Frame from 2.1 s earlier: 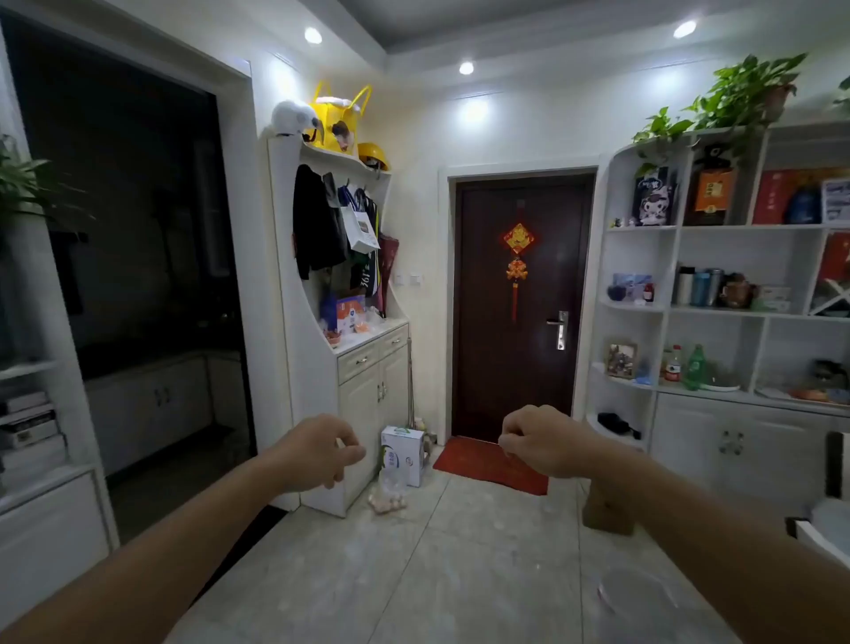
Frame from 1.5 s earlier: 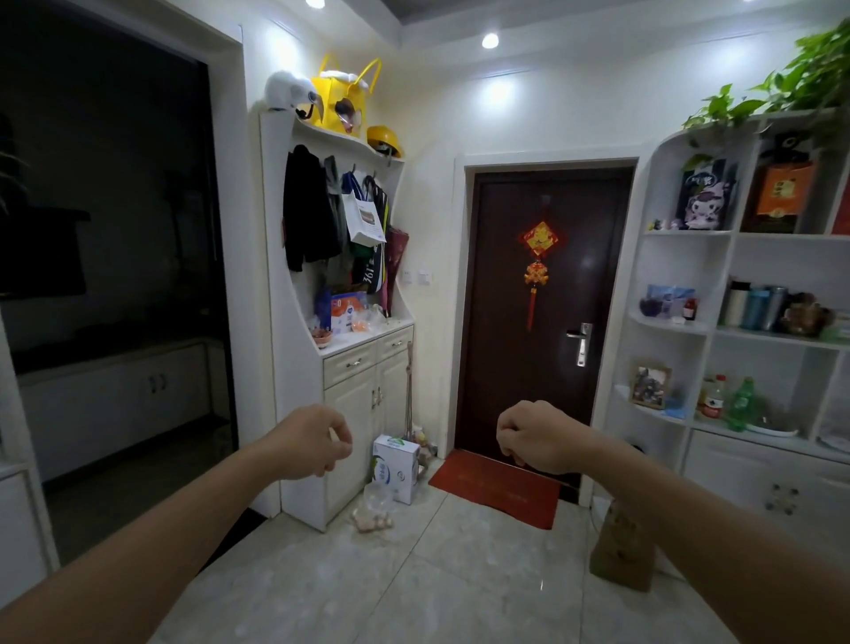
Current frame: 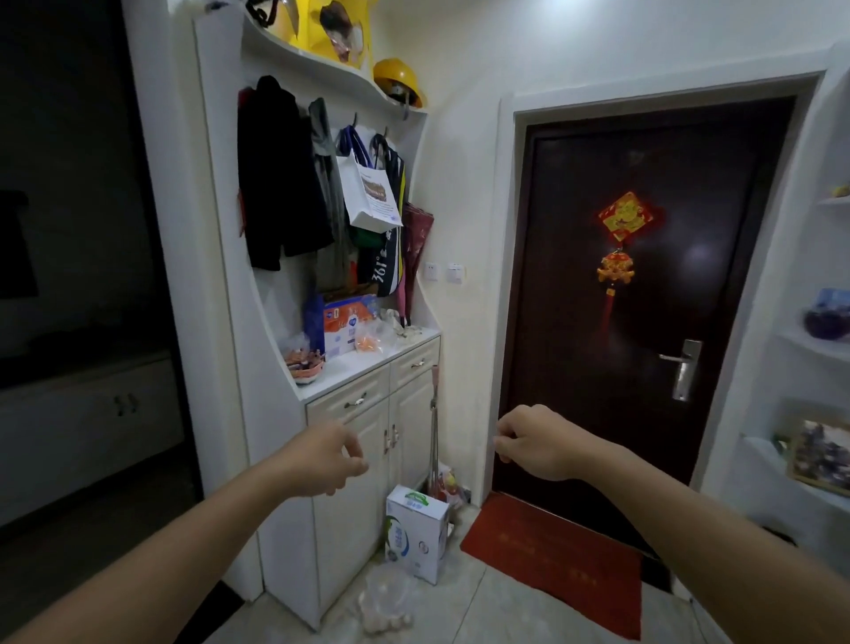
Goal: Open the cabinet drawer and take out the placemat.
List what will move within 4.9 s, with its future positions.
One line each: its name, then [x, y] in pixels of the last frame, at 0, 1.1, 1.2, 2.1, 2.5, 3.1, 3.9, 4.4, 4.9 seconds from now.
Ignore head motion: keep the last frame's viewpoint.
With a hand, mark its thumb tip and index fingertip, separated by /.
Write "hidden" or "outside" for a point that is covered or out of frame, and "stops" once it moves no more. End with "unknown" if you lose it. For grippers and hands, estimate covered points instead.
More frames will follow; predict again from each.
white cabinet drawer: [351, 401] [351, 401] [351, 401] [351, 401] [353, 399] [368, 400] [400, 409] stops
white lace placemat with blue flowers: hidden hidden hidden hidden hidden [363, 379] [382, 396] [378, 401] [377, 410]
left hand: [371, 461]/[366, 462] [382, 358]/[374, 360] [374, 362]/[361, 355] [348, 385]/[330, 374] [346, 385]/[329, 376] [344, 385]/[328, 379] [362, 383]/[351, 375] [368, 397]/[345, 384] [362, 407]/[354, 408]
right hand: [493, 436]/[504, 460] [424, 335]/[434, 341] [416, 337]/[427, 343] [378, 389]/[362, 381] [378, 394]/[360, 387] [390, 398]/[378, 400] [414, 410]/[408, 415] [398, 375]/[394, 375] [397, 388]/[391, 381]

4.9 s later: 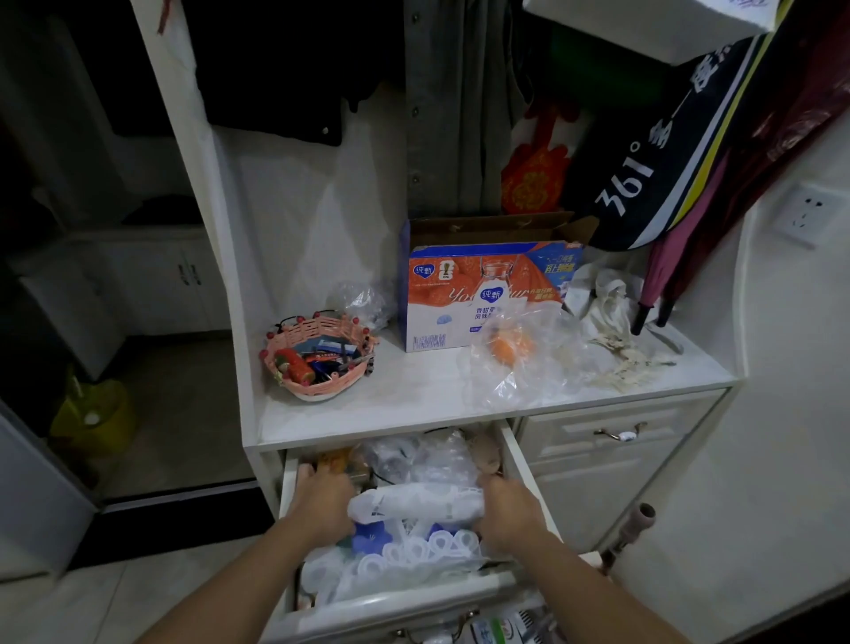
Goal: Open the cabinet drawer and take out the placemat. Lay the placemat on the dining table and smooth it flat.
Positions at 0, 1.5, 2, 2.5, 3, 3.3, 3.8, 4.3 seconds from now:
white lace placemat with blue flowers: [414, 524] outside hidden hidden hidden hidden hidden hidden
left hand: [351, 527]/[346, 510] outside unknown
right hand: [471, 521]/[480, 483] [33, 586]/[36, 600] unknown

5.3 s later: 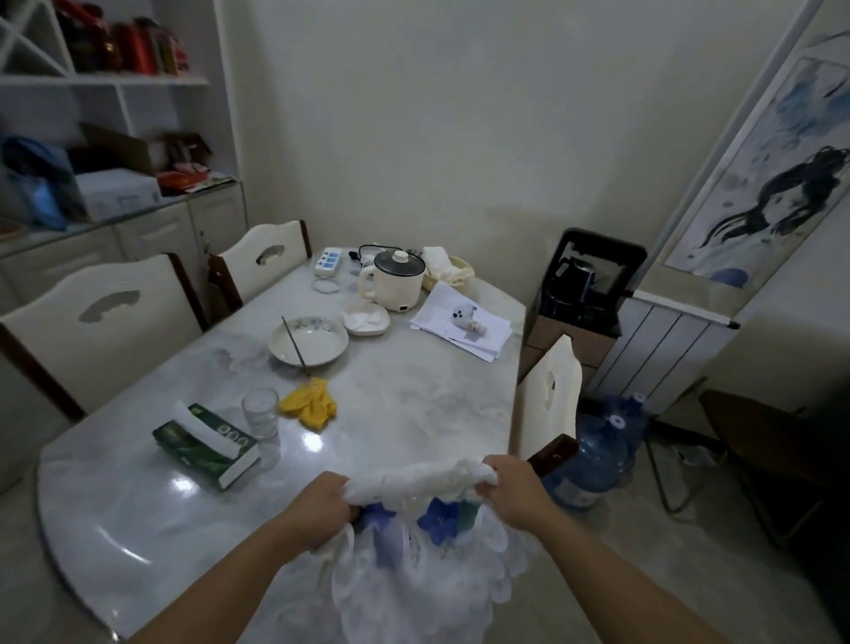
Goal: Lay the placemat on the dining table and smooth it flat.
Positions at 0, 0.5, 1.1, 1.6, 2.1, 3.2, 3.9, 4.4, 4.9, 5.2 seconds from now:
white lace placemat with blue flowers: [422, 538] [439, 509] [411, 531] [408, 528] [364, 532] [345, 511] [344, 524] [353, 547] [358, 554] [364, 553]
white lace placemat with blue flowers: hidden hidden hidden hidden [444, 523] [430, 383] stops
left hand: [361, 515]/[361, 519] [394, 530]/[396, 516] [383, 558]/[335, 512] [350, 522]/[350, 536] [310, 516]/[313, 534] [294, 512]/[274, 507] [388, 573]/[359, 519] [403, 580]/[366, 562] [414, 601]/[385, 576] [400, 580]/[394, 591]
right hand: [479, 480]/[485, 487] [463, 447]/[468, 427] [444, 505]/[481, 504] [469, 486]/[476, 499] [482, 481]/[476, 494] [471, 378]/[468, 377] [392, 524]/[395, 526] [410, 584]/[410, 583] [412, 588]/[407, 578] [408, 585]/[404, 571]

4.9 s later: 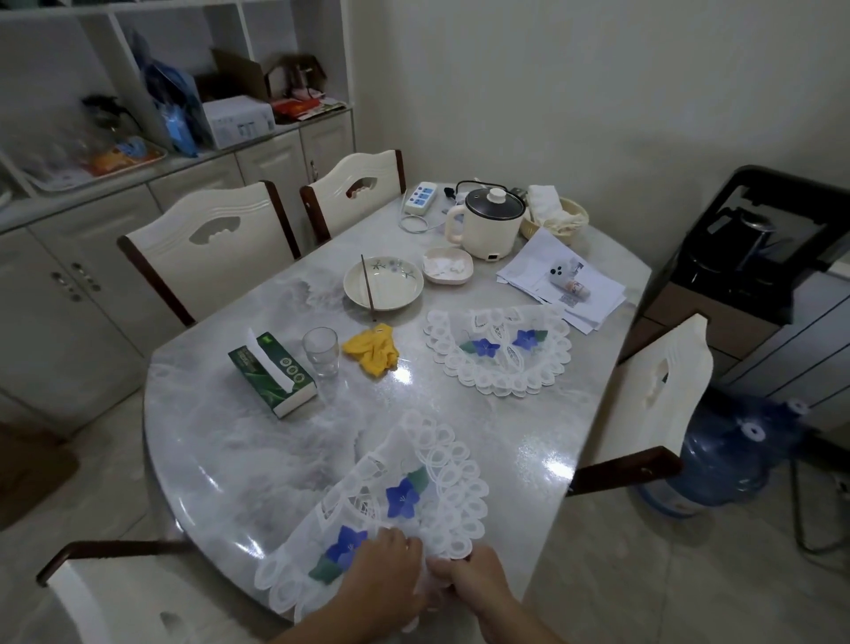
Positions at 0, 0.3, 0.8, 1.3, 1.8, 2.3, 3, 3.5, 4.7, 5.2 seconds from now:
white lace placemat with blue flowers: [385, 518] [390, 519] [397, 523] [361, 512] [372, 513] [379, 508] stops
white lace placemat with blue flowers: [499, 348] [499, 348] [499, 348] [499, 348] [499, 348] [499, 348] [499, 348] [499, 348] [507, 349] [519, 349]
left hand: [431, 586]/[409, 547] [420, 560]/[412, 568] [320, 485]/[315, 502] [247, 441]/[225, 443] [379, 537]/[361, 462] [389, 542]/[378, 463] [465, 452]/[442, 419] [493, 430]/[468, 417] [447, 429]/[427, 429] [513, 429]/[484, 432]
right hand: [431, 574]/[428, 560] [426, 570]/[426, 552] [476, 587]/[480, 593] [488, 576]/[518, 556] [414, 605]/[449, 547] [420, 602]/[437, 532] [550, 452]/[543, 416] [555, 399]/[545, 387] [516, 385]/[505, 371] [531, 369]/[546, 371]

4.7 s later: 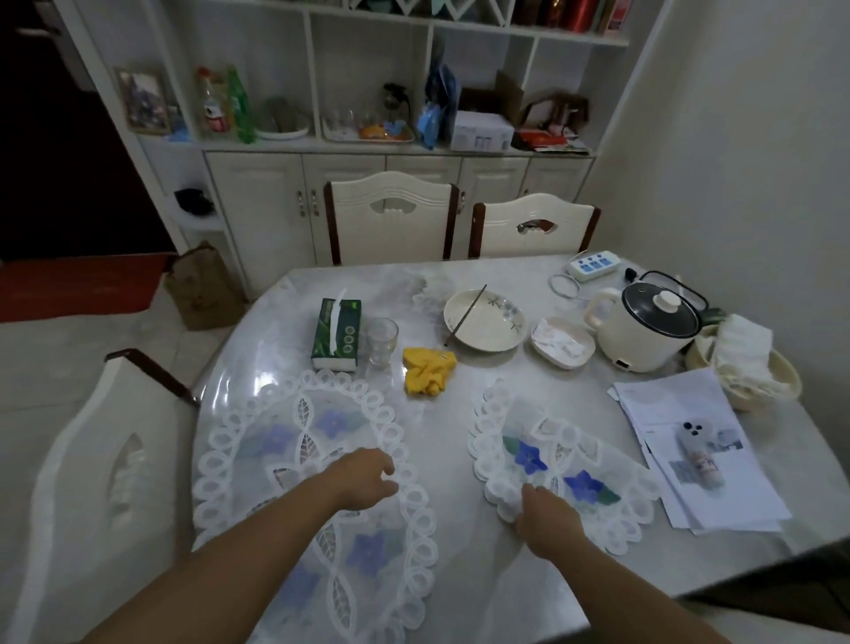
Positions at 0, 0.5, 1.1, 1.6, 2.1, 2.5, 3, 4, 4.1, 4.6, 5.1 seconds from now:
white lace placemat with blue flowers: [558, 467] [565, 478] [572, 491] [525, 507] [501, 516] [496, 524] [492, 522] [532, 515] [530, 517] [538, 503] [543, 503]
left hand: [399, 482]/[391, 468] [467, 543]/[444, 520] [527, 481]/[534, 493] [459, 507]/[467, 505] [458, 516]/[459, 514] [453, 506]/[458, 503] [476, 522]/[478, 521] [431, 478]/[439, 480] [437, 474]/[441, 470] [492, 514]/[462, 443] [519, 576]/[490, 481]
right hand: [519, 506]/[522, 483] [541, 503]/[551, 518] [533, 527]/[531, 537] [630, 483]/[630, 492] [570, 517]/[578, 527] [530, 504]/[531, 521] [511, 524]/[509, 536] [638, 490]/[653, 518] [632, 499]/[648, 522] [582, 503]/[595, 440] [583, 540]/[580, 468]

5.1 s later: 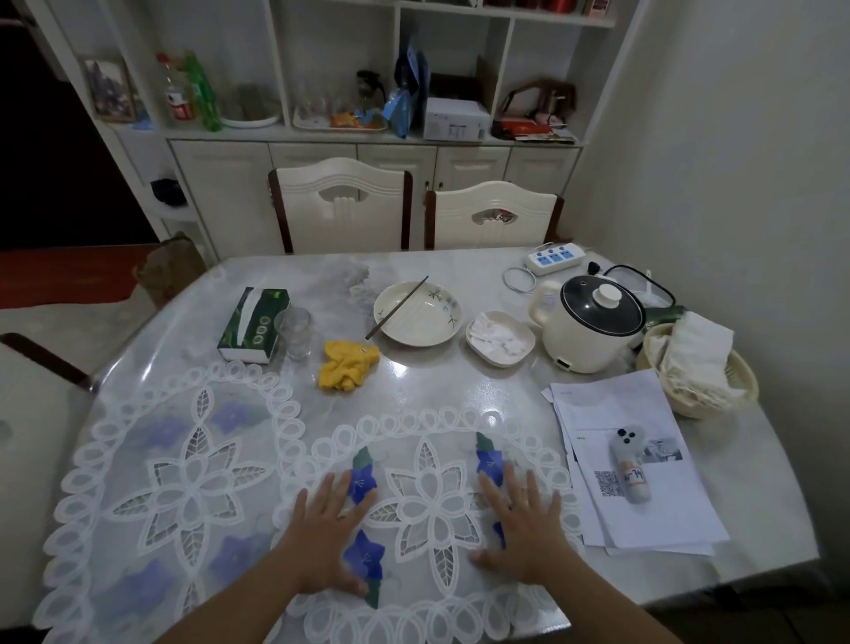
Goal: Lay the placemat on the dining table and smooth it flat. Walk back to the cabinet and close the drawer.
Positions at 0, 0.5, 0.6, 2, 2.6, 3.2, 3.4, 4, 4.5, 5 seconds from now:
left hand: [375, 592]/[377, 485] [373, 569]/[358, 465] [353, 531]/[341, 454] unknown
right hand: [467, 554]/[482, 474] [466, 543]/[469, 486] [444, 521]/[452, 483] unknown

